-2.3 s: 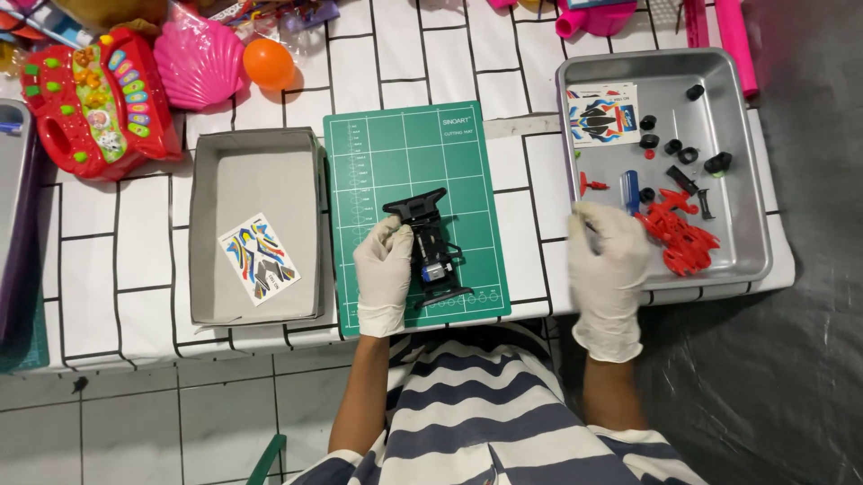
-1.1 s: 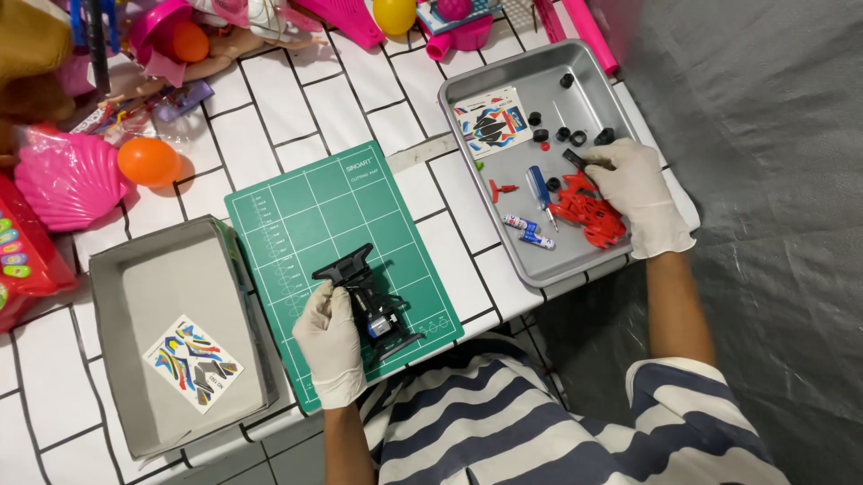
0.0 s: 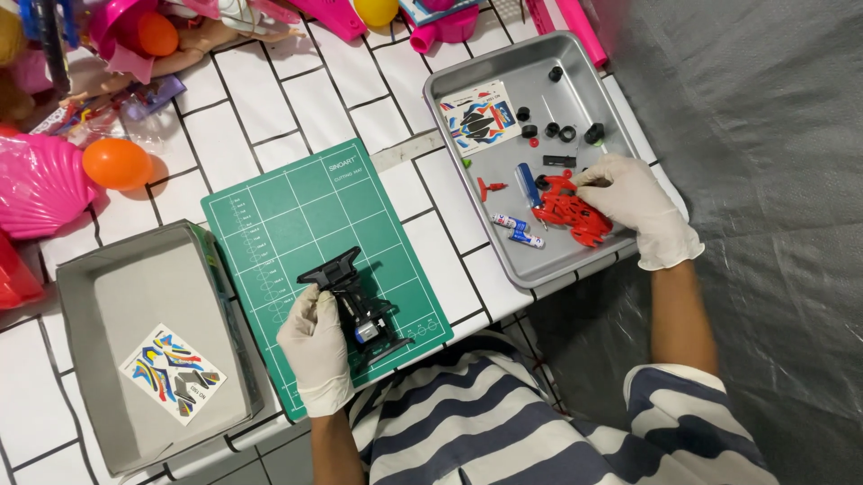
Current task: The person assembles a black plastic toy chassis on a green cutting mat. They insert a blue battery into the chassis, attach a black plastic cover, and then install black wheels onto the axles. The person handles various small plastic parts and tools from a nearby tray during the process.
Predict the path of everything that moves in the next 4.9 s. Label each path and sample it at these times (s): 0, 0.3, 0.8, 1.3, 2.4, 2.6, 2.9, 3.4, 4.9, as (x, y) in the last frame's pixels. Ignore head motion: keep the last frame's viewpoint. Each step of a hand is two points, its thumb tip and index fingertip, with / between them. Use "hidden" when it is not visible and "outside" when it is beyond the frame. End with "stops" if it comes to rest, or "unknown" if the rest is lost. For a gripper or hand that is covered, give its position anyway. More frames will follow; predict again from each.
flat black plastic cover: (558, 160) (558, 160) (558, 160) (558, 160) (558, 160) (558, 160) (558, 160) (558, 160) (471, 231)
left hand: (326, 297)/(317, 284) (328, 298)/(319, 285) (327, 297)/(325, 285) (338, 295)/(337, 288) (337, 297)/(331, 287) (337, 298)/(330, 288) (331, 305)/(324, 296) (341, 309)/(328, 299) (338, 300)/(330, 288)
right hand: (584, 191)/(570, 186) (594, 193)/(582, 197) (520, 205)/(524, 189) (360, 288)/(354, 281) (361, 291)/(369, 247) (351, 296)/(356, 252) (340, 307)/(339, 258) (337, 315)/(327, 264) (453, 245)/(448, 234)

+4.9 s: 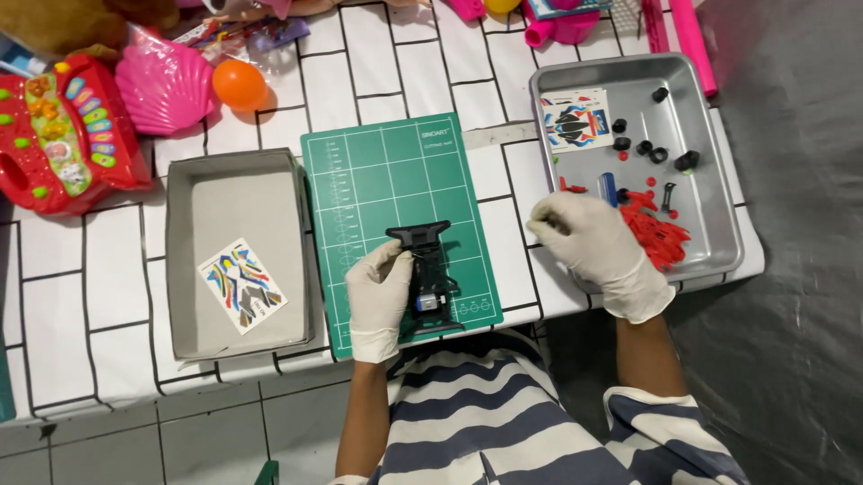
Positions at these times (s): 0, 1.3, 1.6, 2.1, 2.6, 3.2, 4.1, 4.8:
black toy car chassis: (427, 276) (424, 281) (427, 283) (431, 286) (440, 289) (450, 298) (457, 310) (462, 311)
flat black plastic cover: (550, 222) (417, 254) (420, 258) (430, 265) (440, 276) (449, 285) (457, 303) (462, 307)
left hand: (409, 256)/(403, 243) (410, 259)/(408, 245) (415, 269)/(409, 253) (413, 267)/(408, 257) (433, 281)/(424, 261) (437, 290)/(429, 270) (454, 308)/(438, 299) (448, 307)/(438, 295)
right hand: (533, 229)/(531, 218) (426, 253)/(423, 250) (429, 260)/(424, 253) (450, 272)/(448, 253) (453, 267)/(456, 270) (460, 282)/(470, 283) (462, 305)/(466, 295) (468, 301)/(471, 294)

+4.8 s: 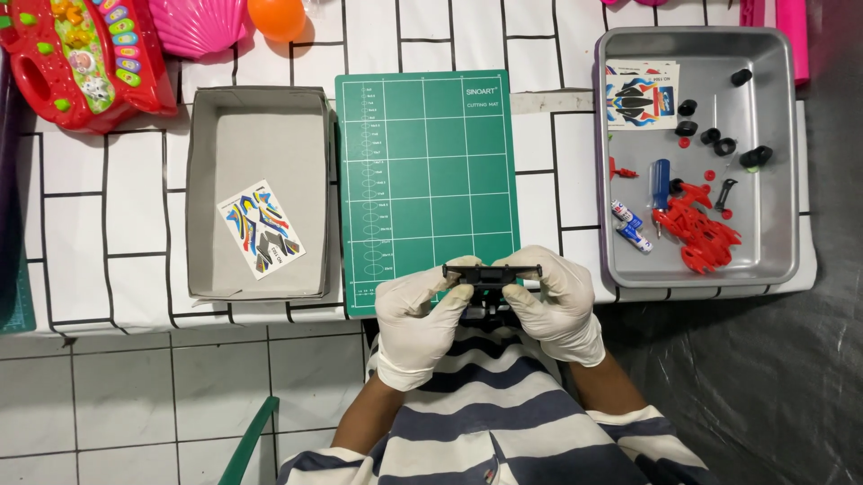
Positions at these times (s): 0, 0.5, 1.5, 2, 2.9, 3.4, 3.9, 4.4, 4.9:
black toy car chassis: (491, 286) (500, 262) (478, 225) (474, 235) (473, 242) (469, 238) (479, 238) (449, 229) (442, 214)
flat black plastic cover: (491, 282) (500, 251) (466, 201) (465, 217) (459, 225) (454, 222) (463, 227) (423, 210) (424, 198)
curved black plastic clip: (725, 194) (725, 194) (751, 190) (514, 239) (486, 239) (478, 238) (484, 242) (447, 225) (447, 212)
left hand: (477, 279)/(468, 266) (496, 281)/(506, 273) (465, 225)/(490, 203) (483, 233)/(486, 205) (452, 239)/(473, 213) (461, 239)/(471, 209) (469, 252)/(485, 227) (450, 235)/(454, 202) (436, 225)/(422, 251)
right hand: (498, 277)/(502, 269) (514, 255)/(522, 247) (758, 193)/(757, 179) (502, 233)/(502, 232) (465, 249)/(485, 216) (458, 251)/(478, 211) (460, 253)/(479, 223) (577, 219)/(594, 194) (743, 183)/(728, 187)

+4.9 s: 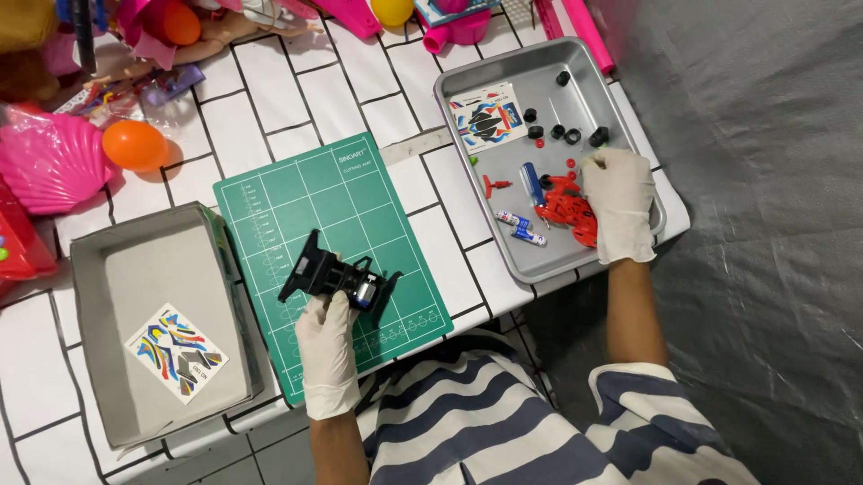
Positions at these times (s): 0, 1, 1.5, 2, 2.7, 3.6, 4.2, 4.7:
black wheel hub: (557, 131) (560, 129) (514, 158) (410, 266) (446, 264) hidden hidden hidden
black rubber tire: (572, 136) (577, 131) (518, 156) (410, 267) (445, 264) hidden hidden hidden
left hand: (339, 291)/(332, 319) (327, 288)/(310, 287) (352, 290)/(345, 283) (417, 271)/(397, 256) (420, 273)/(419, 287) (463, 358)/(437, 346) (433, 369)/(423, 352) (438, 380)/(431, 361)
right hand: (591, 164)/(583, 171) (566, 137)/(570, 130) (510, 170)/(515, 155) (405, 279)/(414, 241) (447, 272)/(442, 255) (444, 266)/(430, 254) (468, 269)/(434, 253) (457, 258)/(436, 254)

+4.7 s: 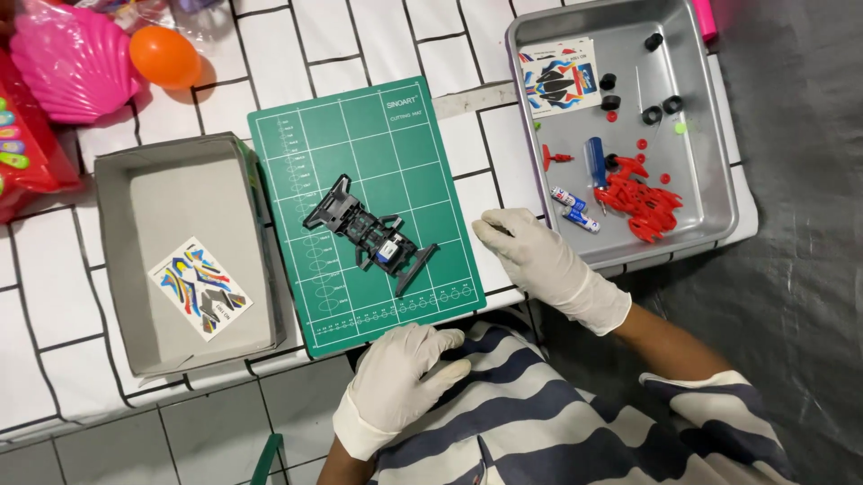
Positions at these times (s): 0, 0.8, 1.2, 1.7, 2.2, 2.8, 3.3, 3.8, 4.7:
black rubber tire: (651, 115) (651, 115) (657, 108) (665, 99) (658, 41) (650, 43) (649, 42) hidden hidden
left hand: (466, 361)/(460, 339) (464, 352)/(457, 337) (456, 335)/(455, 336) (447, 321)/(453, 329) (443, 324)/(451, 333) (441, 323)/(437, 340) (441, 317)/(435, 333) (445, 318)/(440, 336) (515, 248)/(507, 242)
right hand: (498, 234)/(476, 227) (493, 235)/(475, 224) (642, 137)/(618, 116) (658, 108)/(653, 102) (663, 41)/(651, 24) (675, 66)/(642, 42) (679, 65)/(642, 39) (665, 71)/(654, 57) (502, 262)/(503, 244)

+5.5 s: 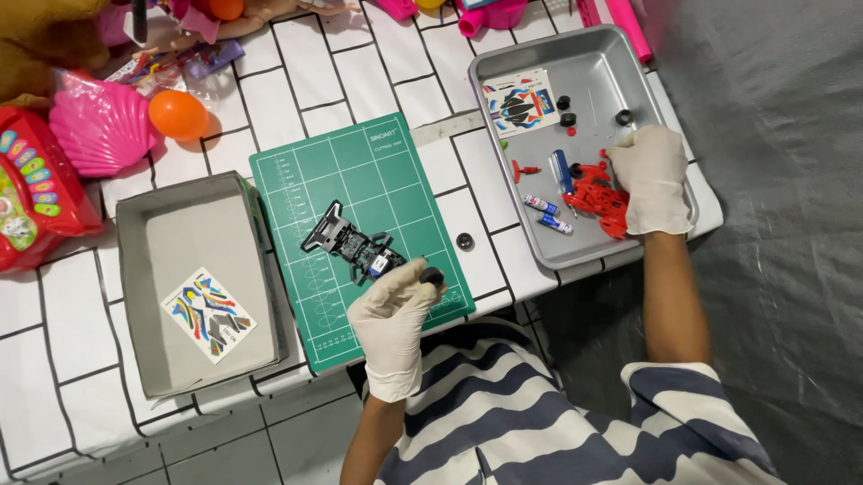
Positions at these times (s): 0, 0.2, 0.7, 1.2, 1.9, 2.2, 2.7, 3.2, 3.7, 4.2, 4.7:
black toy car chassis: (360, 251) (360, 251) (360, 251) (360, 251) (360, 251) (360, 251) (360, 251) (360, 251) (354, 250) (393, 260) (393, 256)
black wheel hub: (431, 279) (429, 286) (411, 290) (410, 282) (414, 279) (407, 283) (392, 294) (423, 272) (449, 254) hidden hidden
black rubber tire: (431, 279) (429, 286) (412, 290) (410, 282) (414, 279) (407, 283) (392, 294) (424, 272) (450, 254) hidden hidden
thin metal axle: hidden hidden hidden hidden (423, 285) (418, 289) (408, 292) (405, 240) (449, 230) (434, 281) (432, 276)
left hand: (435, 285)/(418, 262) (428, 291)/(409, 268) (409, 287)/(415, 271) (407, 282)/(406, 261) (418, 280)/(409, 248) (408, 285)/(400, 255) (408, 290)/(380, 271) (395, 269)/(377, 261) (351, 294)/(366, 229) (416, 286)/(382, 234) (415, 274)/(380, 231)
right hand: (616, 152)/(612, 154) (623, 156)/(621, 167) (623, 151)/(612, 148) (628, 134)/(623, 136) (434, 274)/(427, 277) (433, 282)/(423, 283) (429, 287)/(408, 285) (412, 259)/(415, 234) (444, 261)/(438, 231) (447, 302)/(440, 298) (443, 299)/(436, 295)

